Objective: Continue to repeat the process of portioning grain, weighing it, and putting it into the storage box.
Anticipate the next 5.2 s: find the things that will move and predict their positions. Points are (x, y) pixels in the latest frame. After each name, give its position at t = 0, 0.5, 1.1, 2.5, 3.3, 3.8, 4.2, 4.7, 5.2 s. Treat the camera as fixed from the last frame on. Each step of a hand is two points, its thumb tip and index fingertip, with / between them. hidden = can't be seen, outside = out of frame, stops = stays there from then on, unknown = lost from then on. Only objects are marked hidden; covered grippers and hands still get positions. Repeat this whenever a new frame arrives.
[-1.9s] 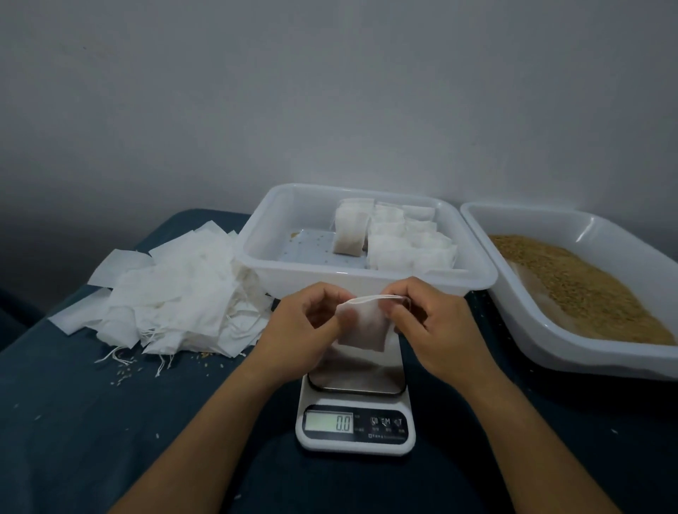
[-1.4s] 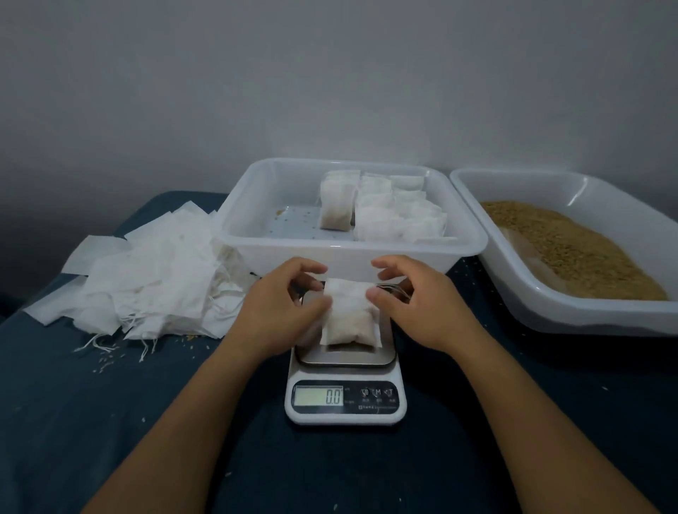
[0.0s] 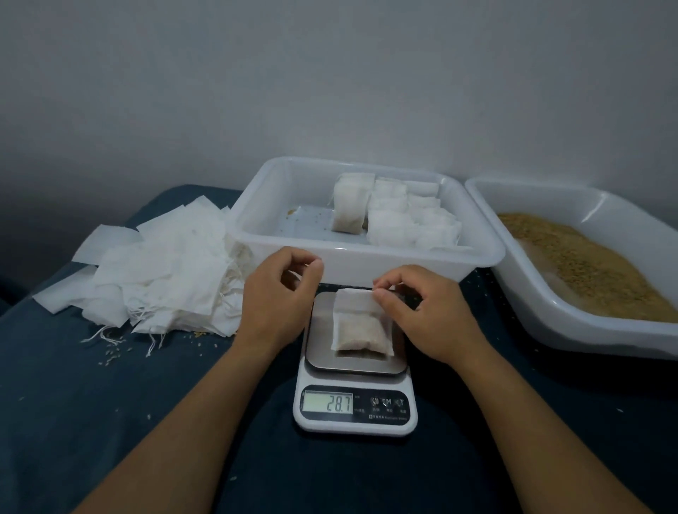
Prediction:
white grain pouch: (361, 322) (400, 254) (424, 231) (529, 210) (441, 225) (377, 265) (369, 293) (366, 319) (366, 319)
left hand: (316, 261)/(319, 264) (424, 286)/(413, 259) (438, 256)/(435, 251) (528, 225)/(532, 214) (451, 264)/(449, 241) (386, 289)/(381, 260) (353, 293)/(344, 300) (313, 291)/(313, 278) (302, 291)/(304, 285)
right hand: (379, 292)/(378, 291) (435, 191)/(428, 196) (459, 192)/(460, 199) (580, 180)/(547, 222) (452, 200)/(450, 177) (393, 260)/(398, 276) (387, 280)/(380, 279) (396, 284)/(399, 266) (412, 292)/(412, 303)

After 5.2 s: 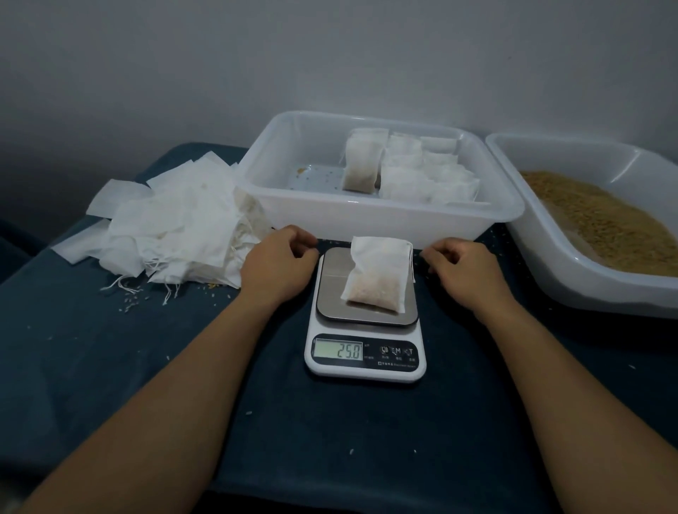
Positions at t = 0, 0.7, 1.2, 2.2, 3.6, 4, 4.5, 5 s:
white grain pouch: (377, 274) (377, 278) (350, 144) hidden (361, 164) stops
white grain pouch with drawstring: hidden hidden hidden hidden (385, 234) (385, 257) (377, 261) (385, 283)
left hand: (313, 248)/(315, 242) (314, 247)/(316, 241) (313, 247)/(315, 242) (314, 249)/(317, 243) (369, 225)/(352, 233) (391, 243)/(383, 234) (362, 245)/(368, 227) (423, 229)/(429, 198)
right hand: (425, 250)/(424, 261) (386, 247)/(389, 254) (362, 92)/(365, 103) (299, 129)/(291, 97) (404, 233)/(407, 216) (389, 244)/(387, 247) (395, 254)/(373, 249) (397, 246)/(407, 248)

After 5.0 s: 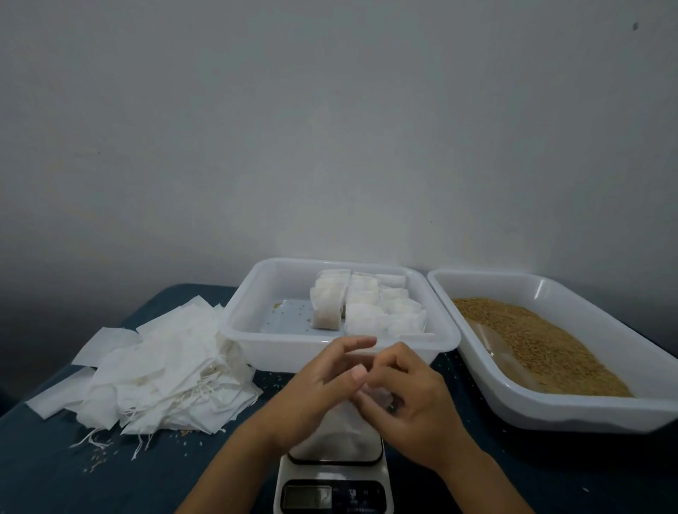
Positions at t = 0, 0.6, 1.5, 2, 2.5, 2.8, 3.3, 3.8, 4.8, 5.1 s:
white grain pouch with drawstring: (344, 422) (356, 397) (355, 399) (358, 371) (360, 370) (358, 371) (359, 371) (355, 365) (327, 359) (335, 368)
clear plastic scoop: (500, 354) (500, 354) (500, 354) (497, 350) (495, 347) (526, 344) (495, 340) (499, 292) (396, 343) (396, 349)
left hand: (369, 372)/(375, 342) (375, 405)/(394, 387) (386, 401)/(397, 390) (379, 388)/(382, 363) (381, 384)/(380, 360) (378, 383)/(379, 357) (375, 383)/(377, 362) (372, 377)/(371, 356) (346, 371)/(346, 352) (353, 382)/(351, 364)
right hand: (352, 386)/(362, 387) (373, 384)/(379, 406) (375, 378)/(374, 384) (467, 294)/(468, 283) (510, 366)/(531, 381) (544, 341)/(562, 346) (490, 341)/(506, 359) (515, 305)/(521, 326) (452, 356)/(435, 327) (449, 357)/(436, 329)

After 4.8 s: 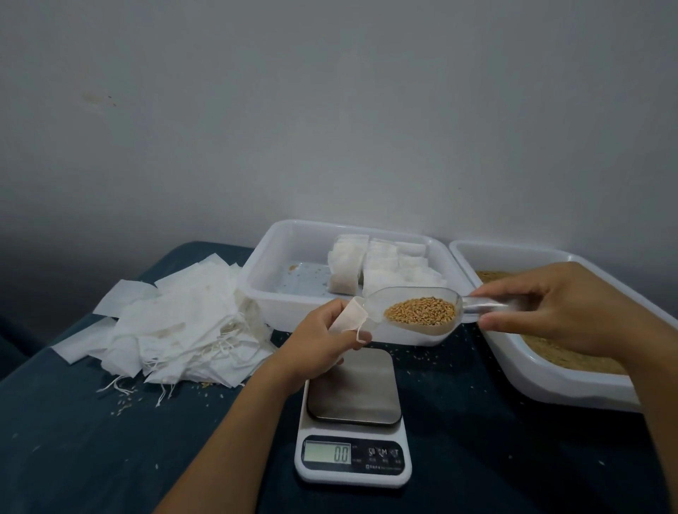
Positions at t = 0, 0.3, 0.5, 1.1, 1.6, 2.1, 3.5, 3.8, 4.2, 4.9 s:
white grain pouch with drawstring: (349, 323) (357, 332) (360, 334) (363, 334) (361, 335) (358, 329) (395, 336) (392, 330) (382, 341) (356, 364)
clear plastic scoop: (429, 311) (429, 316) (428, 315) (424, 313) (425, 312) (432, 313) (414, 250) (433, 248) (401, 270) (363, 293)
left hand: (369, 336)/(368, 317) (374, 347)/(373, 329) (380, 348)/(377, 329) (383, 350)/(380, 329) (383, 348)/(380, 327) (381, 340)/(377, 325) (401, 336)/(407, 316) (387, 318)/(396, 321) (377, 331)/(382, 340) (346, 355)/(340, 348)
right hand: (488, 327)/(469, 296) (484, 328)/(471, 298) (486, 325)/(466, 298) (483, 315)/(459, 291) (487, 313)/(458, 287) (492, 324)/(477, 297) (407, 309)/(418, 310) (415, 303)/(423, 304) (390, 325)/(408, 329) (369, 348)/(392, 351)

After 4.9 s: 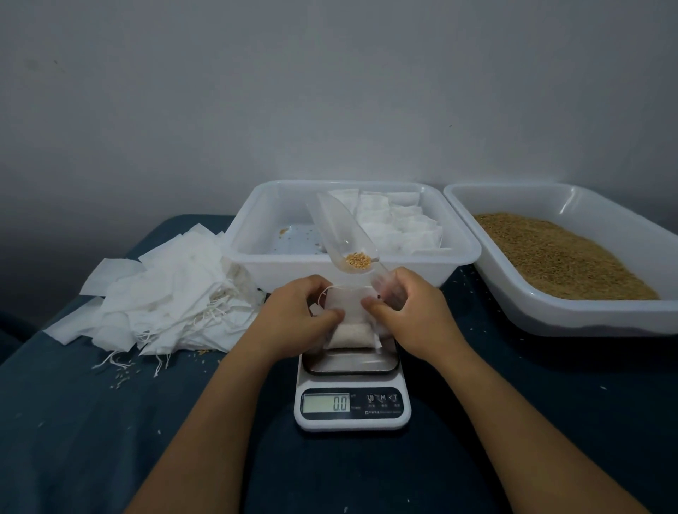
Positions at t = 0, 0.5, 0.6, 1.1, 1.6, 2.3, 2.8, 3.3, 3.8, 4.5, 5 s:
white grain pouch with drawstring: (351, 317) (351, 318) (351, 318) (351, 318) (351, 318) (368, 274) (355, 260) (357, 263) (367, 262) (453, 195) (494, 205)
clear plastic scoop: (350, 244) (366, 232) (371, 229) (372, 229) (364, 230) (353, 191) (378, 148) (521, 249) (527, 252) (544, 257) (544, 257)
left hand: (340, 310)/(333, 303) (285, 274)/(291, 289) (283, 274)/(290, 290) (296, 275)/(300, 290) (333, 293)/(325, 305) (359, 282)/(352, 271) (369, 286)/(364, 271) (369, 290)/(350, 290) (373, 292)/(372, 274) (442, 207)/(440, 203) (488, 221)/(478, 209)
right hand: (363, 300)/(386, 301) (380, 283)/(398, 291) (384, 281)/(402, 290) (387, 281)/(403, 290) (380, 287)/(398, 293) (373, 257)/(390, 259) (385, 214)/(403, 215) (533, 261)/(550, 264) (443, 208)/(436, 205) (477, 188)/(460, 194) (513, 186)/(500, 212)

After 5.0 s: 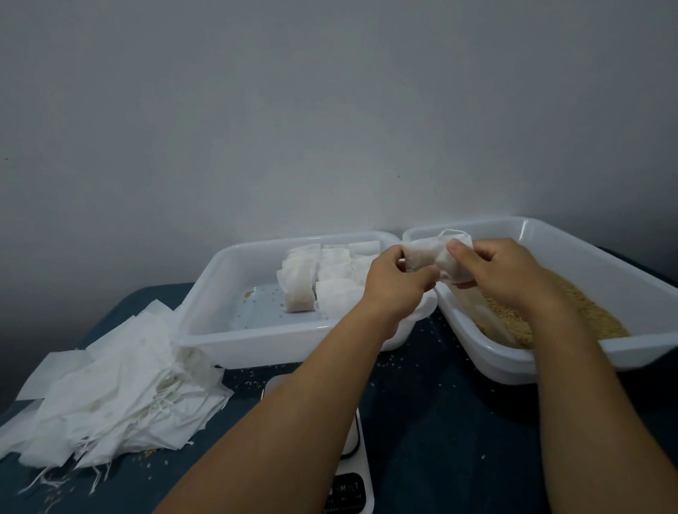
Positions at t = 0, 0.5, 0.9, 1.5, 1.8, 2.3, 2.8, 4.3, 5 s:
white grain pouch with drawstring: (438, 258) (442, 259) (437, 254) (387, 296) (389, 275) (446, 243) (447, 252) (314, 380) (310, 393)
left hand: (435, 273)/(426, 261) (442, 273)/(434, 261) (448, 274)/(432, 262) (396, 325)/(393, 309) (397, 294)/(394, 281) (451, 267)/(444, 248) (451, 275)/(439, 260) (304, 371)/(302, 367) (296, 390)/(292, 365)
right hand: (451, 238)/(446, 263) (463, 234)/(463, 264) (457, 228)/(454, 247) (381, 268)/(381, 273) (398, 254)/(399, 267) (459, 235)/(447, 247) (466, 235)/(477, 257) (324, 363)/(315, 361) (318, 383)/(318, 322)

